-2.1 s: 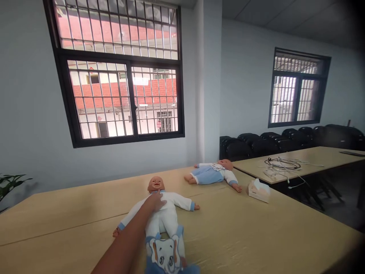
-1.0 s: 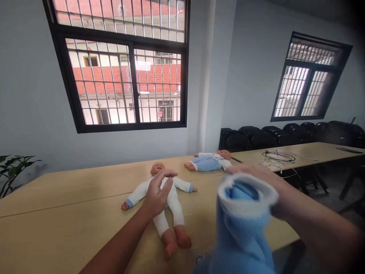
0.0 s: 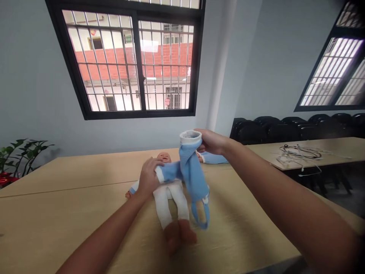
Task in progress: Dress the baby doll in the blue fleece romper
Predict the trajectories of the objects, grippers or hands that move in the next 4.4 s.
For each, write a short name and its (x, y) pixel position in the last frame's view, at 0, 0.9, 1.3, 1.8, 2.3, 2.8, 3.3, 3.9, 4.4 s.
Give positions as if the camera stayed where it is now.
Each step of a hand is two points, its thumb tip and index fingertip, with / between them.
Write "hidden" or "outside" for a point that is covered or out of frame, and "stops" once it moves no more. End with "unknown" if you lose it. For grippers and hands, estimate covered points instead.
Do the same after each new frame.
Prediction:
blue fleece romper: (191, 171) (184, 222) (182, 222) (178, 224) (170, 218) (172, 222) (172, 224) (172, 223) (177, 239)
left hand: (163, 168)/(165, 164) (167, 240)/(174, 215) (169, 211)/(167, 181) (154, 185)/(157, 186) (146, 180)/(150, 182) (165, 223)/(162, 184) (160, 195)/(165, 203) (160, 194)/(166, 197) (160, 250)/(168, 238)
right hand: (189, 136)/(197, 137) (183, 193)/(186, 193) (169, 196)/(168, 194) (172, 199)/(175, 196) (171, 190)/(172, 191) (166, 202)/(170, 204) (168, 214)/(166, 212) (175, 204)/(164, 202) (177, 231)/(178, 239)

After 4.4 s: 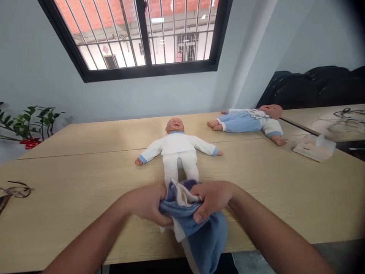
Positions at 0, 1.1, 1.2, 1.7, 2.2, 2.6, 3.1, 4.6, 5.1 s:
blue fleece romper: (193, 219) (199, 228) (193, 226) (180, 224) (178, 224) (181, 221) (172, 215) (165, 192) (183, 162)
left hand: (173, 226)/(182, 214) (182, 237)/(190, 231) (179, 224)/(186, 216) (166, 209)/(171, 212) (167, 189)/(171, 189) (170, 192)/(161, 178) (158, 179)/(156, 183) (155, 174)/(153, 166) (144, 181)/(138, 172)
right hand: (194, 217)/(194, 218) (171, 175)/(175, 156) (172, 179)/(177, 156) (182, 159)/(180, 151) (170, 179)/(175, 153) (175, 169)/(183, 153) (175, 179)/(176, 159) (187, 156)/(174, 163) (205, 142)/(210, 148)

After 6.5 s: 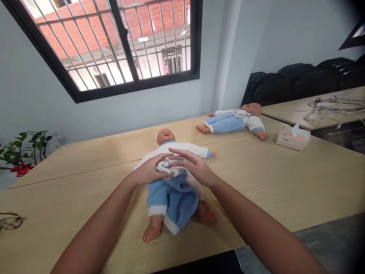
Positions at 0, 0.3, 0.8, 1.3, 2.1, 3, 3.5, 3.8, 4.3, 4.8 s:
blue fleece romper: (172, 193) (173, 183) (175, 186) (174, 179) (175, 186) (176, 184) (168, 187) (166, 196) (169, 194) (169, 187)
left hand: (172, 175)/(173, 157) (165, 149)/(168, 151) (168, 160)/(170, 157) (174, 159)/(177, 155) (177, 171)/(179, 164) (178, 188)/(178, 179) (168, 179)/(172, 175) (165, 192)/(171, 191) (174, 189)/(179, 182) (172, 176)/(174, 170)
right hand: (181, 162)/(171, 151) (180, 161)/(184, 167) (175, 171)/(173, 152) (179, 163)/(178, 162) (178, 168)/(174, 166) (186, 165)/(185, 166) (181, 192)/(174, 180) (186, 173)/(180, 168) (184, 159)/(179, 150) (178, 159)/(182, 148)

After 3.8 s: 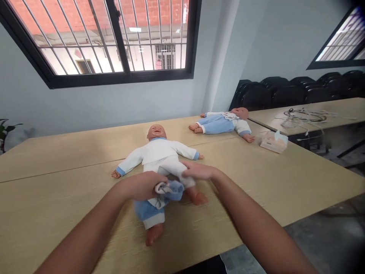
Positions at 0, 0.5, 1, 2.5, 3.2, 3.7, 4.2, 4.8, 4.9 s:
blue fleece romper: (160, 199) (162, 197) (163, 190) (168, 178) (167, 175) (167, 173) (169, 174) stops
left hand: (159, 196)/(165, 195) (168, 191)/(172, 184) (166, 178)/(169, 171) (158, 184)/(163, 175) (161, 186)/(153, 171) (155, 181)/(152, 172) (180, 200)/(175, 186) (155, 168)/(152, 163) (156, 169)/(153, 169)
right hand: (180, 174)/(174, 169) (181, 160)/(174, 150) (173, 159)/(176, 148) (170, 163)/(173, 150) (176, 155)/(166, 153) (175, 163)/(172, 160) unknown

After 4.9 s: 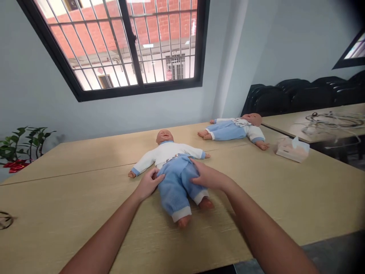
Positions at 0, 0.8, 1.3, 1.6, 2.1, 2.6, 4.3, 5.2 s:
blue fleece romper: (179, 180) (176, 174) (181, 171) (182, 178) (174, 185) (164, 186) (177, 190) (179, 204)
baby doll in white onesie: (172, 160) (166, 158) (169, 162) (171, 166) (168, 170) (163, 171) (171, 174) (170, 176)
left hand: (165, 174)/(162, 174) (160, 187)/(166, 178) (164, 172)/(164, 169) (165, 171)/(163, 167) (158, 212)/(153, 194) (163, 243)/(162, 225) (156, 172)/(154, 171) (160, 182)/(158, 177)
right hand: (191, 179)/(187, 158) (194, 197)/(192, 187) (224, 210)/(222, 201) (198, 251)/(197, 245) (150, 272)/(156, 269) (181, 196)/(177, 190) (193, 183)/(198, 167) (162, 182)/(163, 178)

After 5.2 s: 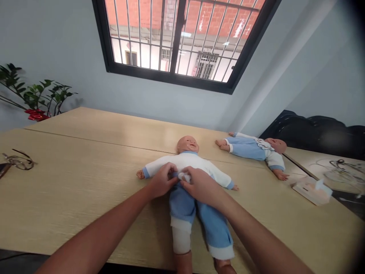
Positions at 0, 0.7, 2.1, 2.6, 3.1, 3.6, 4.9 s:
blue fleece romper: (194, 205) (194, 196) (191, 196) (188, 193) (191, 190) (188, 202) (184, 195)
baby doll in white onesie: (191, 175) (191, 175) (186, 175) (184, 173) (192, 174) (191, 181) (187, 177)
left hand: (177, 177)/(176, 172) (171, 167)/(174, 169) (165, 168)/(164, 165) (164, 170)/(164, 168) (166, 167)/(163, 166) (165, 162)/(160, 162) (163, 169)/(169, 164)
right hand: (182, 178)/(182, 175) (177, 166)/(179, 169) (159, 156)/(158, 159) (158, 160)/(149, 158) (185, 157)/(170, 159) (168, 159)/(166, 167) (168, 151)/(176, 154)

